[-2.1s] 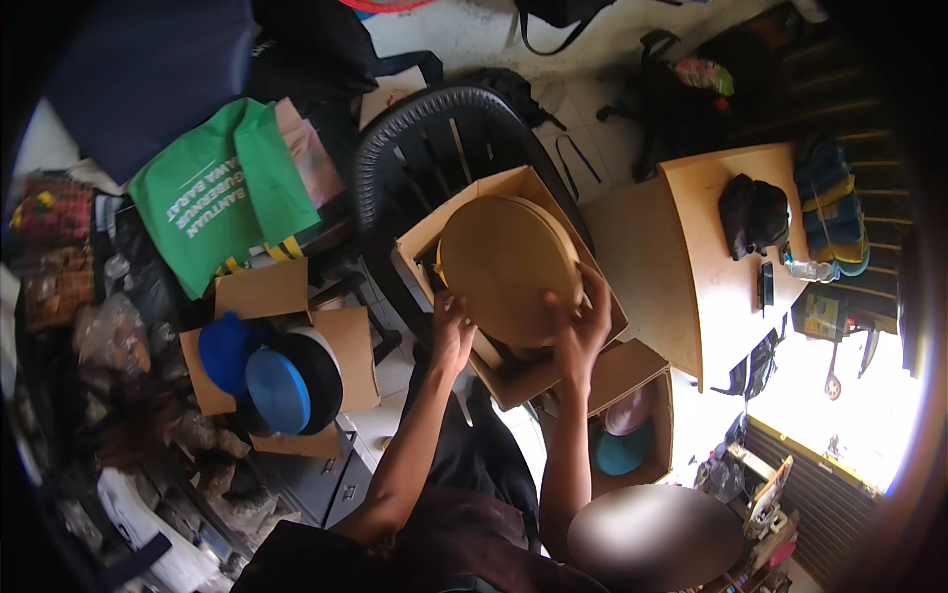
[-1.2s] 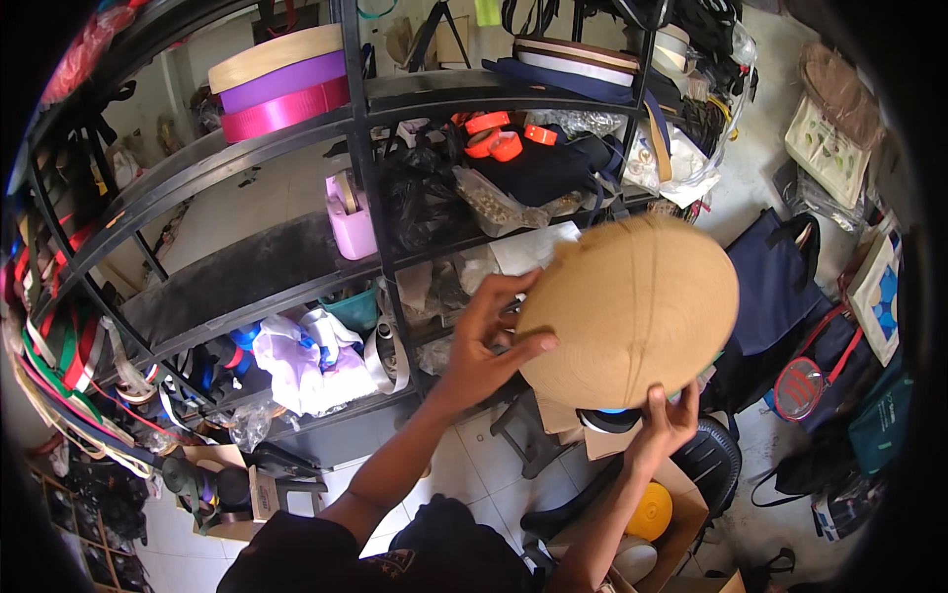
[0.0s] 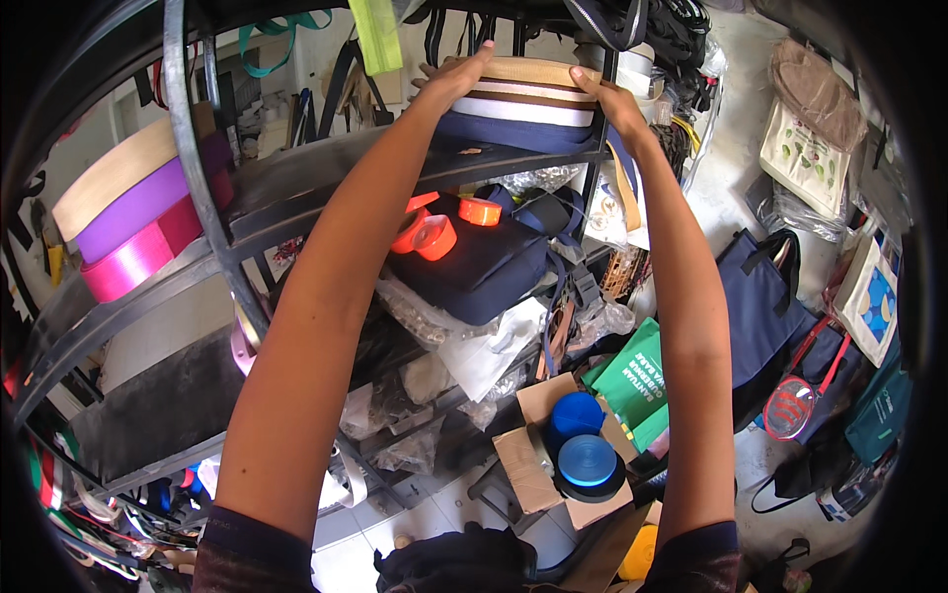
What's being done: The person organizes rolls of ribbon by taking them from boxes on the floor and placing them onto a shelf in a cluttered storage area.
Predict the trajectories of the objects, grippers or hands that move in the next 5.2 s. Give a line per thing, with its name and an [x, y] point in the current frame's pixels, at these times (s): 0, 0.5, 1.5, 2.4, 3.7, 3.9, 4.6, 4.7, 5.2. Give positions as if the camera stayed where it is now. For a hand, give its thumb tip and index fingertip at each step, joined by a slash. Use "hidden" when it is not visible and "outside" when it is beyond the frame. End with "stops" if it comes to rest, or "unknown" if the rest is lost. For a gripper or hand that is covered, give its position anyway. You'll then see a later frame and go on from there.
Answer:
golden tan webbing roll: [526, 71] [534, 74] hidden hidden hidden hidden hidden hidden [558, 82]
white webbing roll: outside outside outside outside outside outside [668, 586] [682, 580] [705, 574]
left hand: [487, 40]/[455, 56] [489, 36]/[466, 61] [495, 581]/[494, 580] outside outside/[621, 586] outside/[625, 588] [646, 582]/[645, 566] [658, 574]/[655, 558] [670, 570]/[670, 547]
right hand: [573, 69]/[590, 81] [569, 73]/[598, 77] outside outside outside outside outside outside outside/[704, 587]

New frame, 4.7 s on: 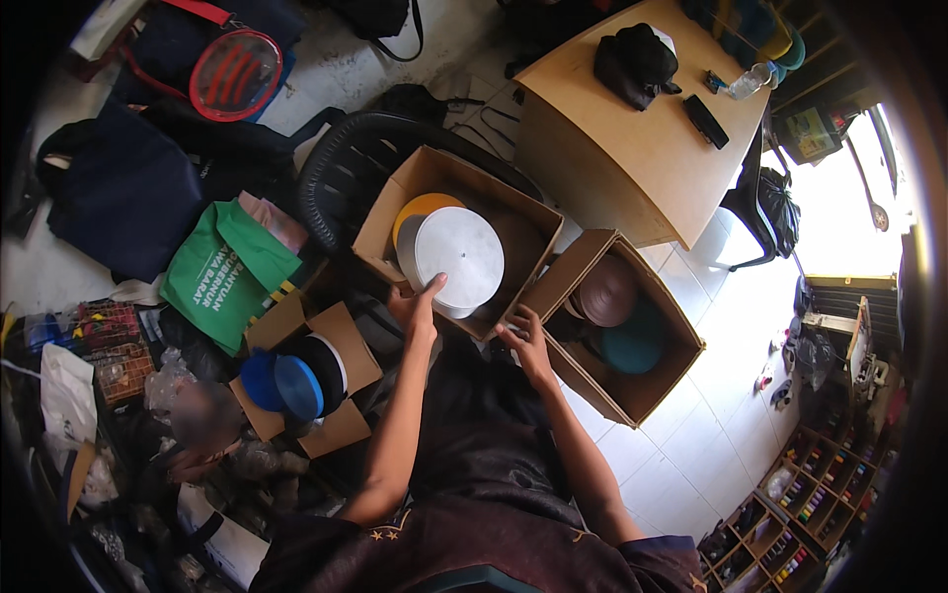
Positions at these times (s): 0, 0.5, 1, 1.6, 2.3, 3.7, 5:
white webbing roll: [453, 259] [406, 350] outside outside outside outside hidden
left hand: [444, 277]/[419, 281] [398, 390]/[365, 376] [402, 580]/[324, 547] outside outside outside outside
right hand: [501, 328]/[515, 310] [478, 303]/[460, 270] outside/[418, 559] outside outside outside unknown

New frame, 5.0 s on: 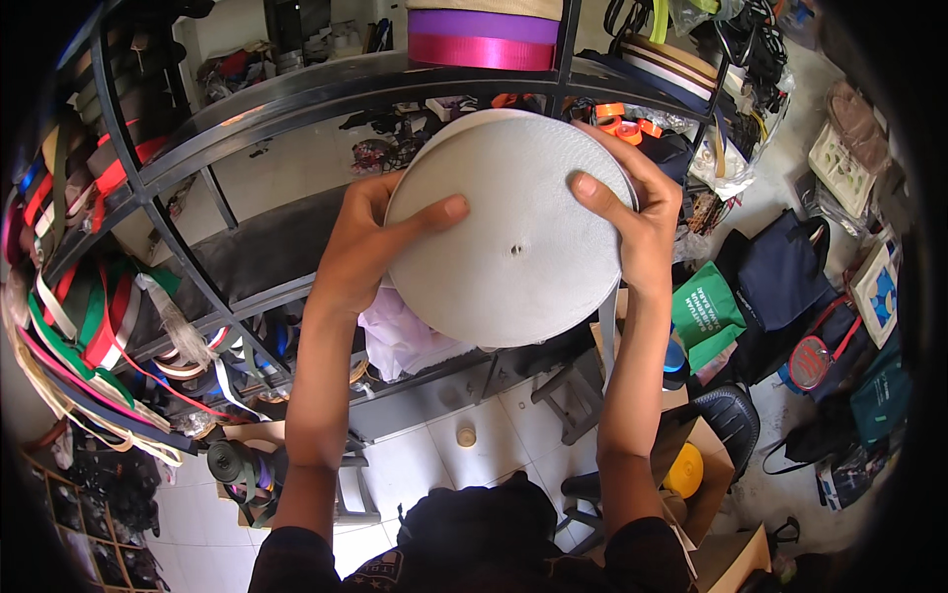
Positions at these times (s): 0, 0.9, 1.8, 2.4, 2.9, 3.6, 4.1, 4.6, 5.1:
white webbing roll: [510, 233] [547, 165] [504, 181] [499, 67] outside outside outside outside hidden
left hand: [461, 198]/[453, 193] [495, 191]/[473, 183] [417, 193]/[431, 194] [509, 171]/[382, 40] outside outside outside outside [541, 361]/[540, 360]
right hand: [572, 183]/[583, 132] [614, 160]/[614, 140] [577, 169]/[574, 142] [602, 64]/[581, 61] outside outside outside outside [561, 360]/[554, 359]

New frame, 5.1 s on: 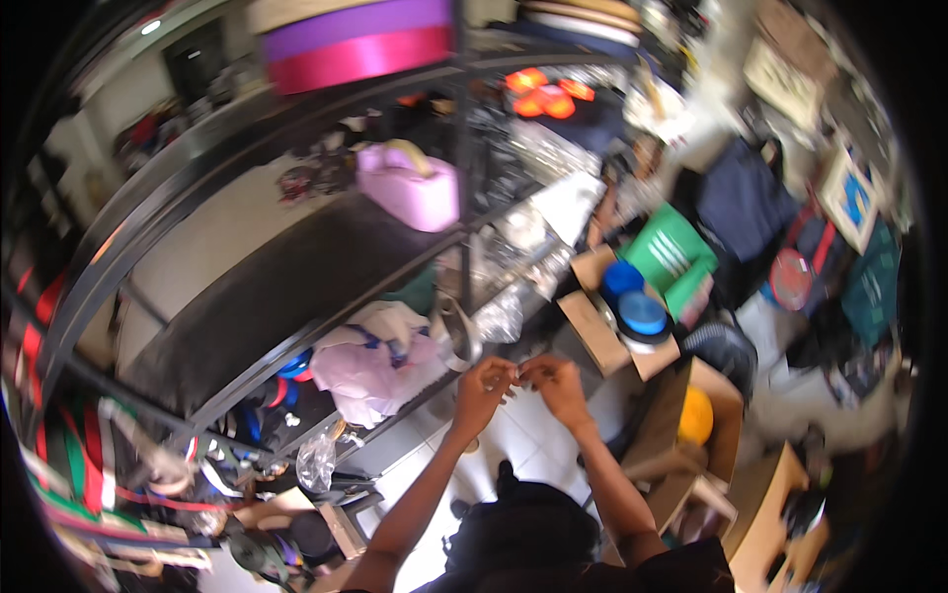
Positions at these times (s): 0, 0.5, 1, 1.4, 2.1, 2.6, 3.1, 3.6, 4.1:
left hand: [512, 377]/[511, 376] [593, 454]/[590, 456] [659, 443]/[656, 446] [663, 456]/[661, 457] [672, 463]/[684, 444] [663, 464]/[657, 445] [672, 455]/[669, 437] [677, 450]/[679, 443] [672, 460]/[677, 446]
right hand: [533, 368]/[526, 369] [595, 451]/[591, 453] [658, 446]/[653, 449] [650, 458]/[653, 464] [641, 459]/[634, 462] [630, 471]/[622, 473] [617, 479]/[609, 480] [626, 477]/[619, 478] [635, 474]/[628, 475]

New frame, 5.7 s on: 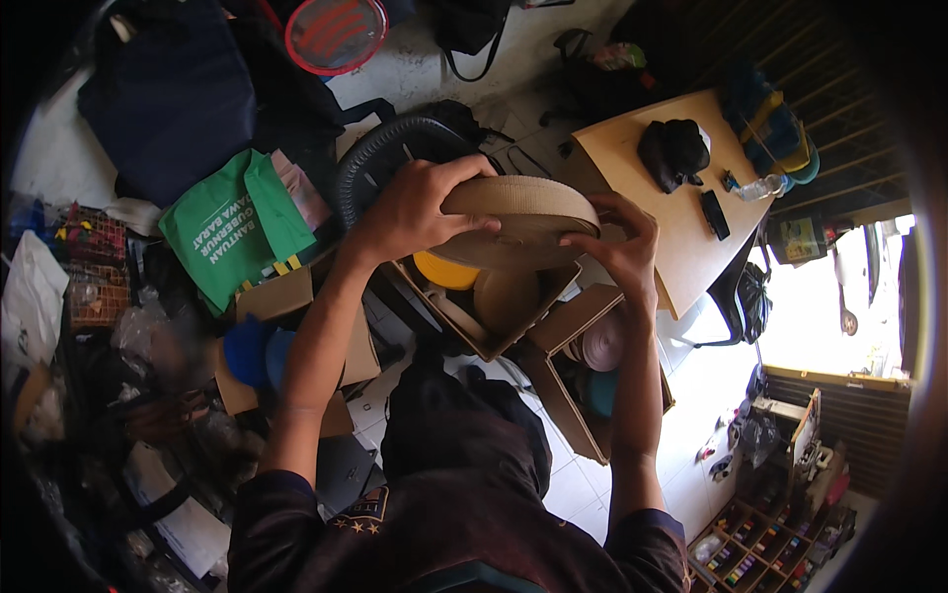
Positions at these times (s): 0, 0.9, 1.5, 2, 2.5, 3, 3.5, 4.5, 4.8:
khaki webbing roll: [518, 222] [480, 534] hidden hidden outside outside outside outside outside
left hand: [500, 227]/[492, 182] outside/[234, 538] unknown
right hand: [566, 241]/[584, 202] [760, 373]/[728, 318] unknown

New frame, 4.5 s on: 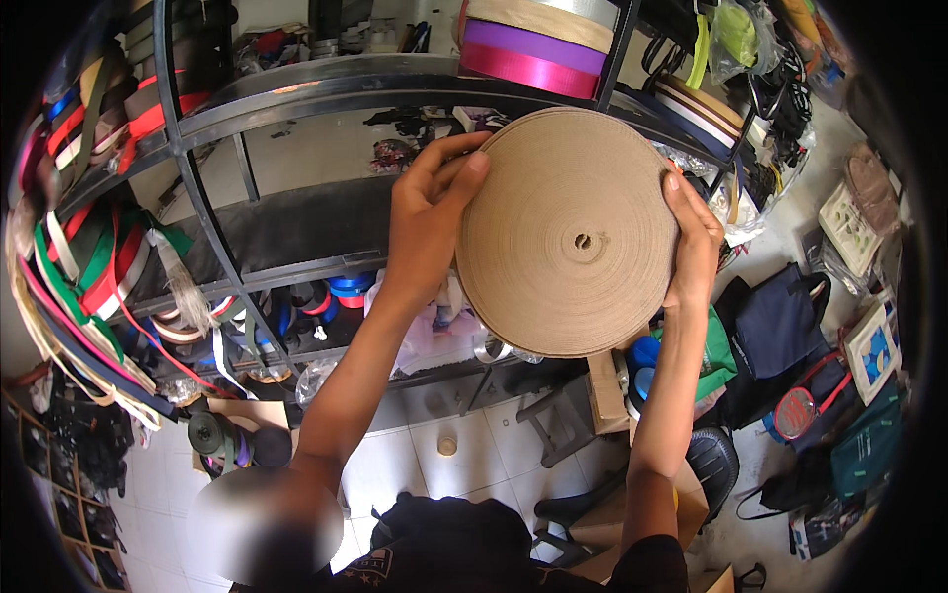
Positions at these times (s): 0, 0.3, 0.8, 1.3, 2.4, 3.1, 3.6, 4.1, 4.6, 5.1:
khaki webbing roll: [569, 233] [553, 220] [557, 197] [597, 153] outside outside outside outside outside outside
left hand: [488, 157]/[490, 142] [471, 146]/[477, 135] [462, 130]/[464, 121] [533, 134]/[505, 94] outside outside outside outside outside outside
right hand: [671, 179]/[662, 164] [661, 168]/[655, 156] [662, 158]/[651, 145] [686, 143]/[665, 132] outside outside outside outside outside outside

